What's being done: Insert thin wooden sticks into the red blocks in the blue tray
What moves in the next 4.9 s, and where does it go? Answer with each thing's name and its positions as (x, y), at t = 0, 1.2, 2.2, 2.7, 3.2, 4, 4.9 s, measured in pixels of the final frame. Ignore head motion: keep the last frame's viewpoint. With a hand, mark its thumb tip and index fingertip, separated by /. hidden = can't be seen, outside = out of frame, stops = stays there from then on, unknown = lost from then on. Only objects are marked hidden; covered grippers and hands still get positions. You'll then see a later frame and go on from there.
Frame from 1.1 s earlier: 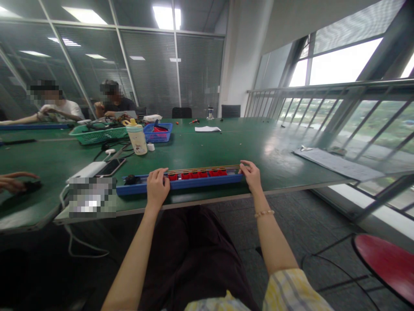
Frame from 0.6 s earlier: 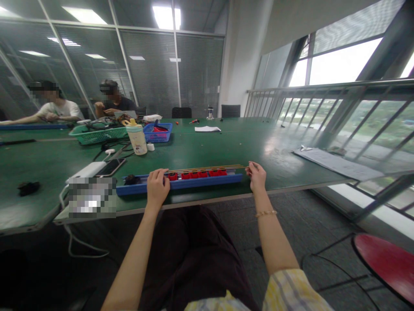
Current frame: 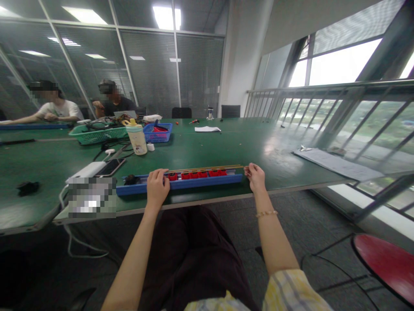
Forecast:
thin wooden stick: (212, 167) (226, 160) (235, 163) (234, 165) stops
right hand: (249, 162)/(249, 166) (264, 164)/(264, 167) (262, 168)/(260, 168) (259, 176)/(258, 175) (262, 176)/(261, 175) (247, 163)/(245, 166) (240, 166)/(240, 166)

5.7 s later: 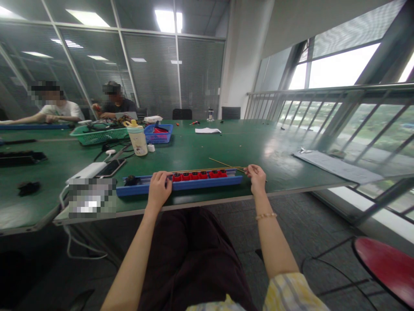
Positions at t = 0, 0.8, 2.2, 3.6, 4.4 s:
thin wooden stick: (210, 169) (214, 169) (229, 159) (230, 164) (233, 166)
right hand: (248, 165)/(249, 167) (254, 165)/(255, 167) (265, 165)/(264, 170) (252, 167)/(256, 169) (250, 174)/(252, 176)

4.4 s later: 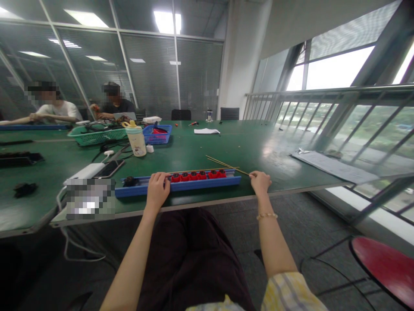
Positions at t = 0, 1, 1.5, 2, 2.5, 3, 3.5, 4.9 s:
thin wooden stick: (202, 170) (202, 170) (202, 170) (202, 170) (202, 170) (203, 170) (203, 170) (216, 167)

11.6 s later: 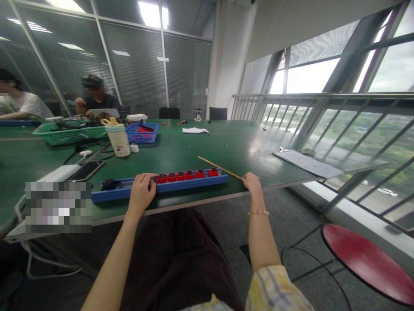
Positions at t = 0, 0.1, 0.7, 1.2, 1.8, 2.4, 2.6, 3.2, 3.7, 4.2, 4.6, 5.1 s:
thin wooden stick: (224, 169) (224, 169) (224, 166) (224, 167) (221, 169) (221, 156) (211, 149) (193, 162) (193, 162) (197, 156) (193, 163) (193, 163)
thin wooden stick: (224, 169) (224, 169) (224, 167) (223, 167) (221, 169) (219, 158) (208, 153) (191, 168) (192, 168) (194, 163) (192, 170) (192, 171)
thin wooden stick: (223, 169) (223, 169) (223, 168) (221, 168) (221, 170) (219, 159) (206, 156) (190, 172) stops

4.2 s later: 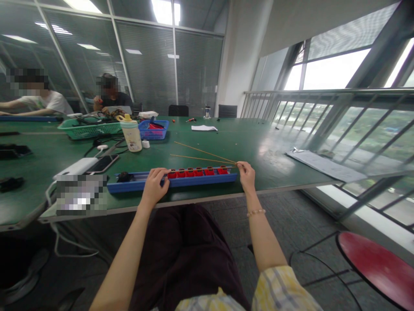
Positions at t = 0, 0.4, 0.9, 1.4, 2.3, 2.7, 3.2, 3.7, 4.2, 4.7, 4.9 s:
thin wooden stick: (206, 153) (202, 160) (202, 160) (203, 159) (201, 164) stops

